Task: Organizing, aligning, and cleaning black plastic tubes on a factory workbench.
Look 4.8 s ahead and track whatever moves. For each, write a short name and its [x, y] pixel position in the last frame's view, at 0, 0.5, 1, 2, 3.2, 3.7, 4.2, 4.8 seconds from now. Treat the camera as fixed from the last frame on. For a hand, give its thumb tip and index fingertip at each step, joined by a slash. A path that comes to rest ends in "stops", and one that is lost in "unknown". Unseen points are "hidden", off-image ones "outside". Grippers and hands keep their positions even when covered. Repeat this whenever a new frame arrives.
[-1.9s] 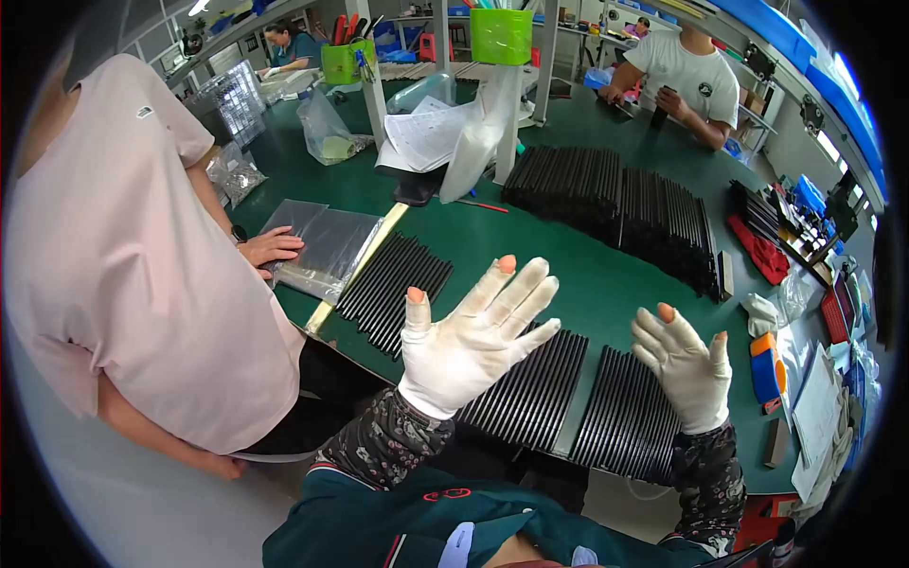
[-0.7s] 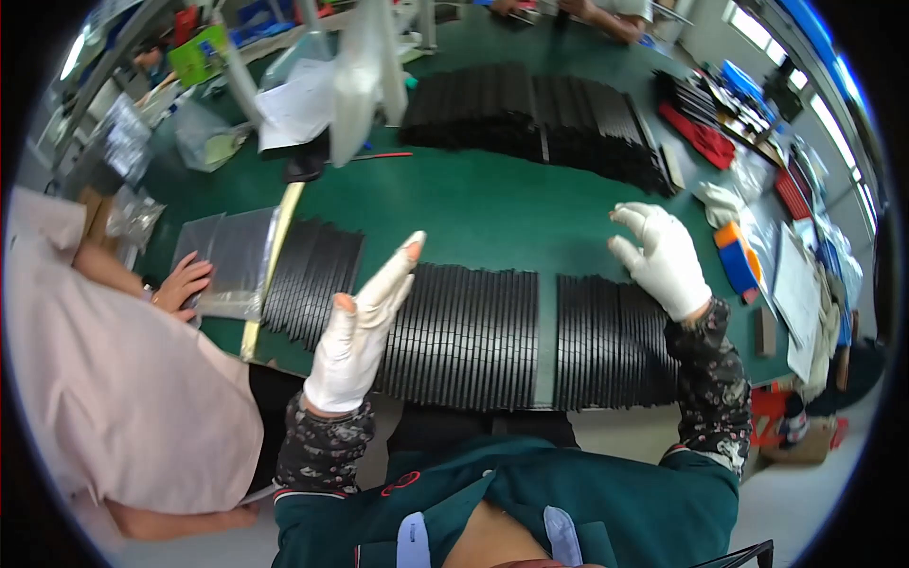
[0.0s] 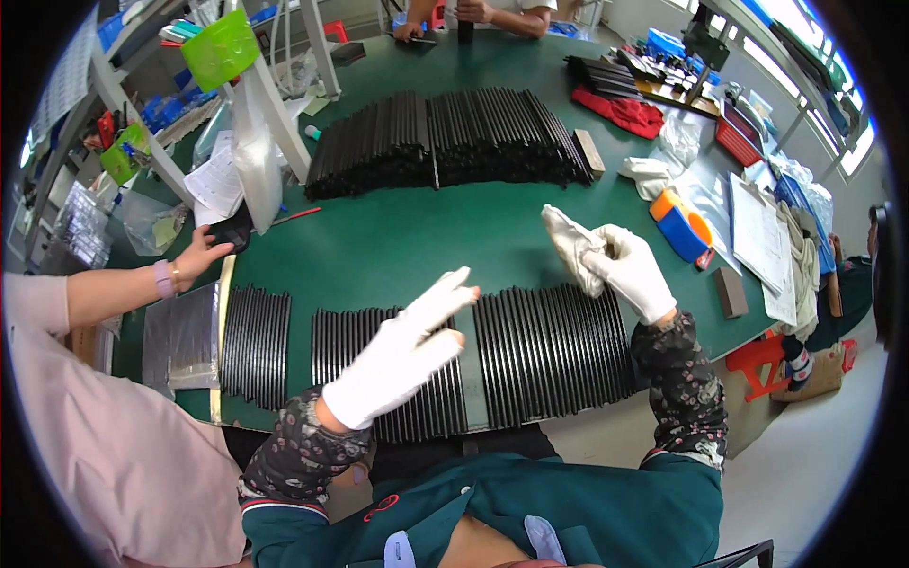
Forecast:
white cleaning rag: [572, 244] [497, 320] [461, 313] [494, 255] stops
row of black plastic tubes: [480, 358] [480, 358] [480, 358] [459, 352] [488, 361] [492, 358] [524, 353] [529, 351]
left hand: [466, 342]/[474, 292] [513, 379]/[507, 272] [493, 393]/[458, 288] [404, 404]/[367, 351] [490, 468]/[503, 404] [514, 467]/[524, 397] [539, 463]/[552, 396] [535, 464]/[555, 395]
right hand: [583, 261]/[585, 251] [501, 310]/[501, 303] [486, 308]/[479, 299] [464, 522]/[424, 520] [564, 404]/[587, 335] [579, 393]/[600, 331] [600, 391]/[621, 330] [588, 422]/[601, 348]

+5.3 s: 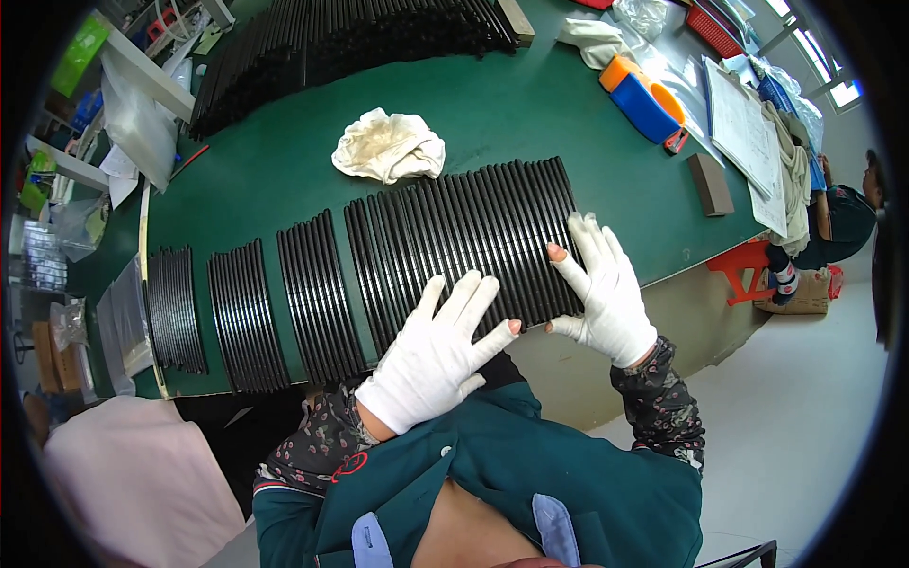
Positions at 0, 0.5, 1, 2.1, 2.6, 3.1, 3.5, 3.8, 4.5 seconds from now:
white cleaning rag: [388, 146] [388, 146] [503, 93] [498, 399] [454, 396] [426, 348] [448, 414] [374, 316] [356, 328]
row of black plastic tubes: [462, 256] [443, 262] [449, 262] [464, 264] [453, 270] [451, 264] [448, 274] [426, 270] [429, 269]
left hand: [479, 384]/[519, 324] [483, 367]/[533, 333] [454, 379]/[499, 314] [505, 227]/[528, 181] [508, 228]/[529, 182] [513, 227]/[534, 181] [490, 217]/[514, 156] [425, 236]/[446, 182] [441, 235]/[457, 181]
right hand: [542, 333]/[549, 245] [463, 239]/[448, 141] [527, 106]/[516, 83] [529, 382]/[507, 371] [499, 386]/[484, 382] [470, 377]/[453, 371] [500, 413]/[480, 397] [429, 346]/[405, 338] [415, 360]/[394, 354]

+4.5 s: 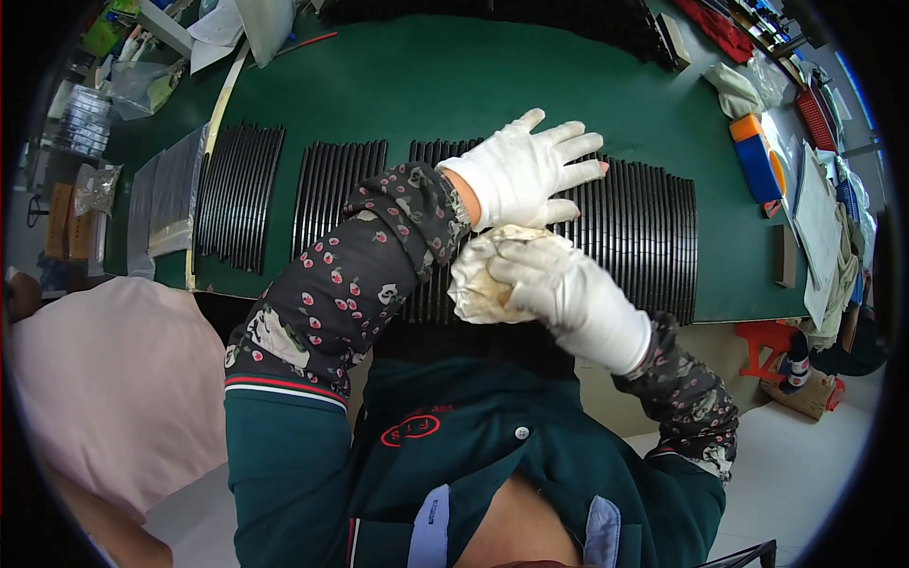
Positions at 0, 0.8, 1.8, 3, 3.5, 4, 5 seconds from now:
white cleaning rag: [490, 273] [449, 383] [480, 314] [323, 328] [347, 350] [550, 165] [334, 236]
row of black plastic tubes: [540, 239] [517, 243] [474, 224] hidden [494, 222] [491, 229] [483, 233]
left hand: [567, 210]/[597, 166] [510, 195]/[541, 146] [404, 180]/[437, 103] unknown
right hand: [531, 324]/[516, 312] [489, 379]/[467, 373] [542, 351]/[543, 322] [377, 343]/[350, 346] [424, 370]/[396, 365] [594, 194]/[583, 157] [376, 232]/[370, 235]

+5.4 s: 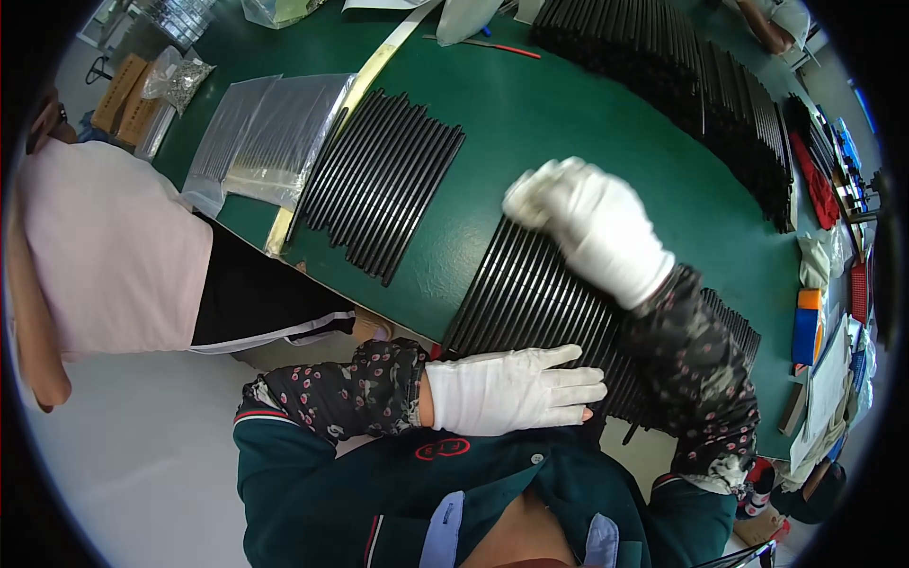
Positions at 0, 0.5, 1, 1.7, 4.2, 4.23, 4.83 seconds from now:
white cleaning rag: [531, 197] [630, 175] [610, 205] [577, 151] [716, 203] [725, 209] [663, 297]
left hand: [549, 418]/[584, 410] [531, 430]/[585, 409] [466, 394]/[521, 344] [468, 388]/[518, 346] [566, 442]/[622, 400] [570, 449]/[628, 405] [600, 432]/[649, 395]
right hand: [536, 234]/[528, 225] [630, 194]/[633, 172] [611, 240]/[615, 220] [586, 165]/[586, 158] [712, 212]/[715, 196] [725, 220]/[727, 204] [668, 326]/[671, 311]

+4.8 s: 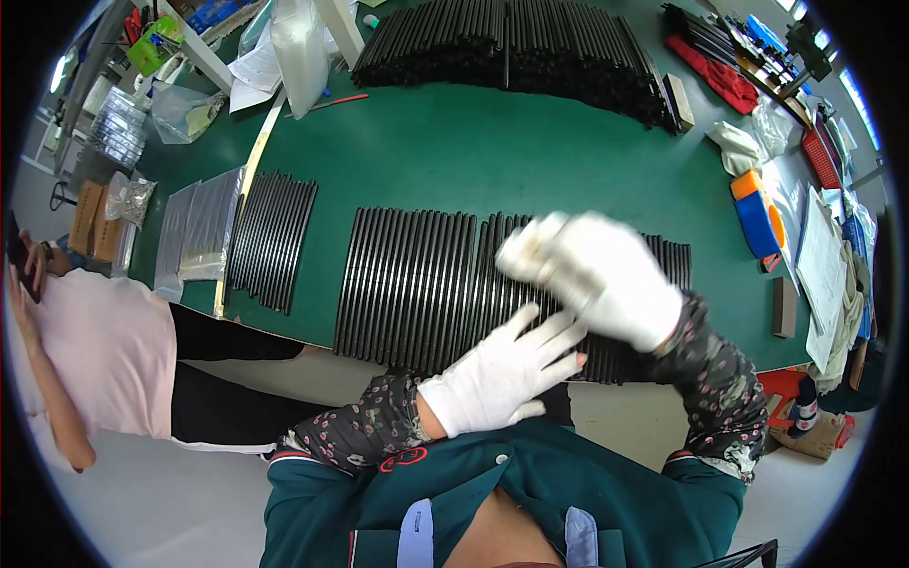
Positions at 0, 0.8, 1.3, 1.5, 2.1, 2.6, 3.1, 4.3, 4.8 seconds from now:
white cleaning rag: [528, 248] [585, 157] [638, 230] [537, 322] [772, 283] [856, 259] [610, 307] [696, 189] [696, 189]
row of black plastic tubes: [504, 294] [507, 292] [524, 294] [515, 294] [516, 297] [517, 287] [507, 297] [508, 273] [508, 273]
left hand: [541, 405]/[577, 353] [532, 419]/[568, 361] [573, 425]/[613, 365] [573, 432]/[621, 380] [569, 424]/[614, 378] [649, 416]/[693, 374] [630, 423]/[674, 381] [494, 416]/[522, 393] [504, 408]/[527, 387]
right hand: [549, 275]/[543, 258] [591, 166]/[592, 149] [641, 246]/[640, 231] [558, 308]/[549, 304] unknown

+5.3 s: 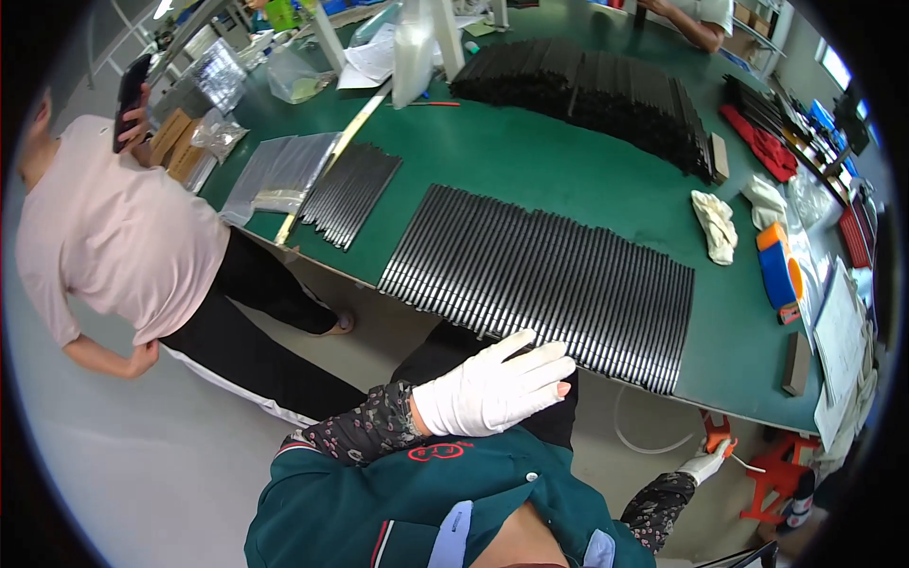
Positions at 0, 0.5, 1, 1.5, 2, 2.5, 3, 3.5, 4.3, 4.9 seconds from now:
orange air blow gun: [719, 437] [703, 486] [674, 449] [702, 468] [669, 470] [681, 476] [710, 468] [673, 470] [666, 453] [654, 450]
row of black plastic tubes: [543, 280] [543, 280] [543, 280] [543, 280] [550, 293] [551, 295] [551, 297] [545, 296] stops
left hand: [543, 400]/[562, 389] [628, 486]/[687, 450] [710, 483]/[694, 482] [692, 489]/[717, 445] [655, 307]/[683, 288] unknown
right hand: [730, 440]/[729, 438] [692, 497]/[706, 492] [648, 477]/[687, 457] [667, 466]/[681, 448] [658, 488]/[670, 469] [675, 499]/[686, 476] [696, 487]/[707, 471] [673, 490]/[679, 467] [661, 478]/[669, 456] [646, 475]/[653, 449]

